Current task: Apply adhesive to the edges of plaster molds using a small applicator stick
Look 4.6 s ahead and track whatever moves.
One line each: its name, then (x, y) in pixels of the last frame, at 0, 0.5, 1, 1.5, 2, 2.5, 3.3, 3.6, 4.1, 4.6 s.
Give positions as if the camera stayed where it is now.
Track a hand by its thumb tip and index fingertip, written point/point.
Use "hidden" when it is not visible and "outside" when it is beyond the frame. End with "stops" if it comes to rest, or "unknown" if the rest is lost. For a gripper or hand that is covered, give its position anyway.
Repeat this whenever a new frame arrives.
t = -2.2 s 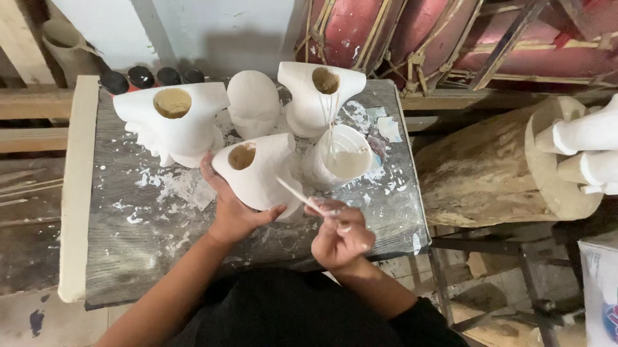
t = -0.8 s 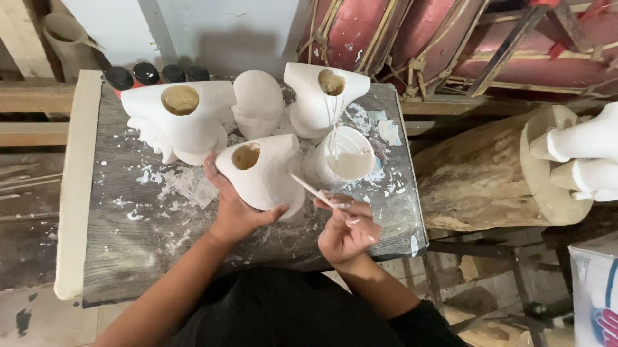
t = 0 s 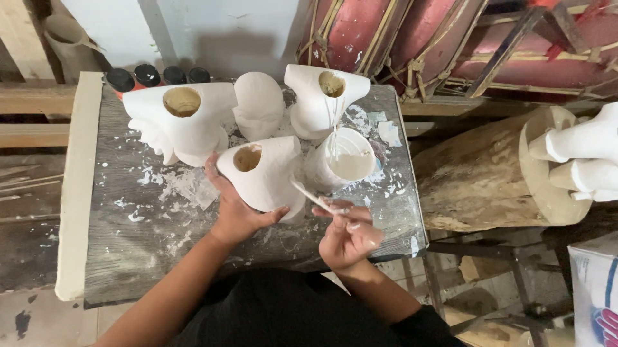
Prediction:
thin white applicator brush: (323, 205) (310, 216) (316, 206) (299, 221) (398, 156) (363, 162) (365, 159) (362, 165) (366, 170) (380, 164)
small white plaster torso: (265, 175) (261, 173) (263, 174) (263, 174) (274, 170) (279, 169) (280, 170) (282, 172) (275, 173) (273, 172)
left hand: (285, 212)/(204, 154) (283, 209)/(204, 153) (284, 209)/(205, 154) (284, 210)/(204, 155) (295, 207)/(215, 152) (301, 205)/(221, 140) (299, 209)/(223, 139) (299, 214)/(229, 142) (295, 211)/(225, 144) (291, 212)/(218, 146)
right hand: (341, 218)/(350, 228) (328, 232)/(340, 242) (334, 222)/(343, 234) (313, 232)/(327, 243) (420, 150)/(441, 152) (352, 164)/(354, 166) (354, 162)/(359, 164) (348, 168)/(354, 170) (352, 169)/(356, 173) (365, 162)/(365, 165)

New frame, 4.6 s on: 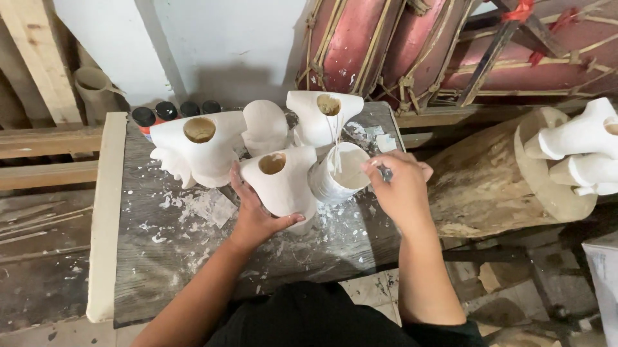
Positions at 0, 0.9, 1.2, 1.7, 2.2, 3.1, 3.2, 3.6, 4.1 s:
thin white applicator brush: (379, 169) (370, 171) (367, 174) (401, 177) (334, 212) (332, 218) (332, 215) (335, 214) (323, 224)
right hand: (365, 168)/(365, 170) (362, 172)/(365, 171) (357, 176)/(361, 175) (443, 182)/(437, 179) (344, 213)/(359, 218) (343, 224)/(356, 231) (345, 224)/(359, 230) (349, 223)/(361, 230) (333, 227)/(346, 236)

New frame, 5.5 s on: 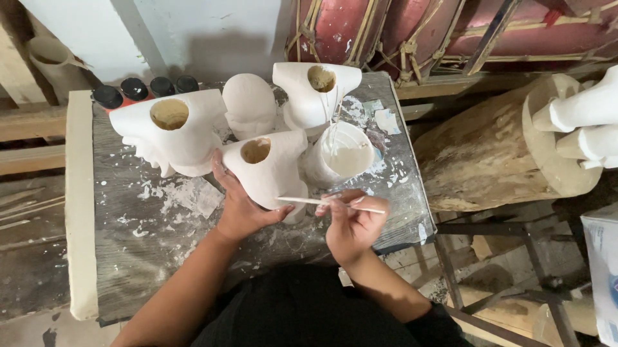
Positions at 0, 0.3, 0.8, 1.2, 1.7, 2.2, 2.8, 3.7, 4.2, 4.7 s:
thin white applicator brush: (330, 203) (319, 217) (323, 213) (318, 219) (336, 206) (341, 198) (330, 224) (281, 229) (274, 232) (271, 230)
right hand: (336, 201)/(354, 206) (313, 213)/(337, 222) (317, 212)/(340, 220) (313, 217)/(332, 227) (336, 204)/(357, 216) (345, 196)/(366, 208) (313, 228)/(317, 230) (263, 232)/(257, 240) (260, 230)/(245, 245) (257, 230)/(243, 242)

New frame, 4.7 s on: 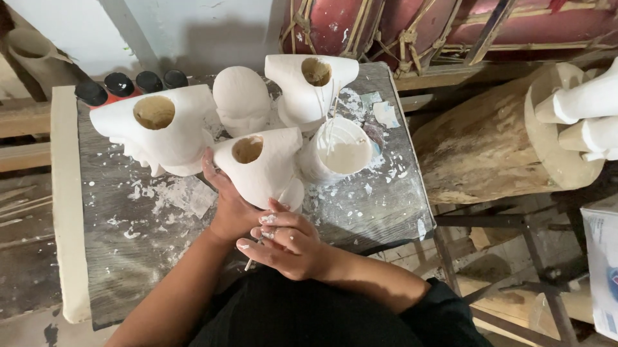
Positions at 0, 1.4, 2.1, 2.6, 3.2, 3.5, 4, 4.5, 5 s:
thin white applicator brush: (267, 231) (287, 219) (338, 219) (327, 215) (331, 206) (326, 217) (328, 198) (336, 198) (327, 214)
right hand: (252, 231)/(238, 245) (272, 235)/(261, 243) (333, 219)/(345, 227) (319, 215)/(331, 219) (319, 205)/(322, 200) (304, 213)/(313, 214) (324, 205)/(328, 198) (335, 201)/(344, 202) (320, 219)/(326, 218)

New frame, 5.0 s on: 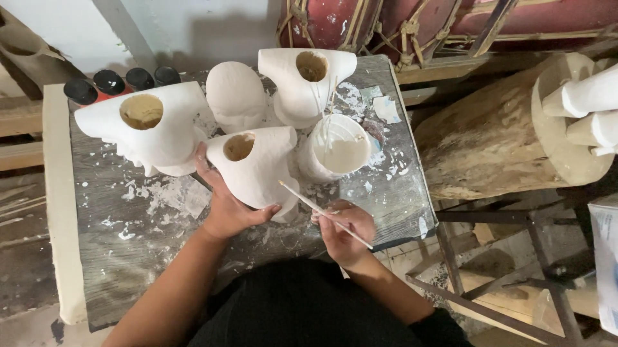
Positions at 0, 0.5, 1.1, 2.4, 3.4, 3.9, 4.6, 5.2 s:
thin white applicator brush: (325, 214) (320, 221) (321, 217) (326, 214) (342, 190) (341, 160) (323, 169) (388, 133)
right hand: (318, 219)/(325, 218) (315, 221)/(318, 224) (312, 218)/(315, 221) (320, 213)/(321, 217) (349, 191)/(350, 190) (366, 155)/(357, 159) (345, 164)/(340, 165) (384, 126)/(389, 119)

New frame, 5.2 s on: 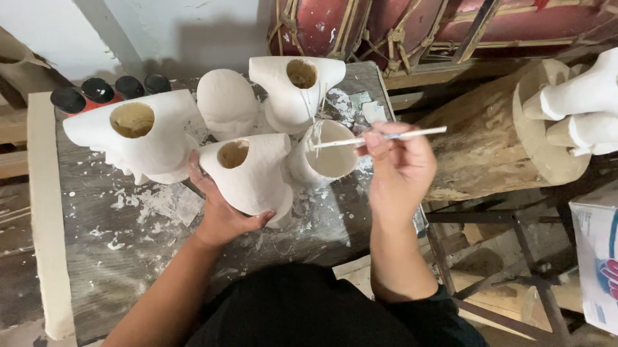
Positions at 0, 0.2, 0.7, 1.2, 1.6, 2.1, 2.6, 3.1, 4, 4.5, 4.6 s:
thin white applicator brush: (379, 138) (354, 130) (317, 167) (336, 197) (340, 204) (352, 234) (373, 196) (361, 179) (343, 157) stops
right hand: (375, 131)/(379, 125) (345, 133)/(369, 112) (327, 156)/(331, 134) (339, 198)/(362, 181) (343, 206)/(369, 194) (355, 245)/(383, 247) (371, 189)/(435, 179) (318, 151)/(314, 149) (332, 163)/(332, 159) (340, 153)/(342, 148) (340, 156)/(341, 153)

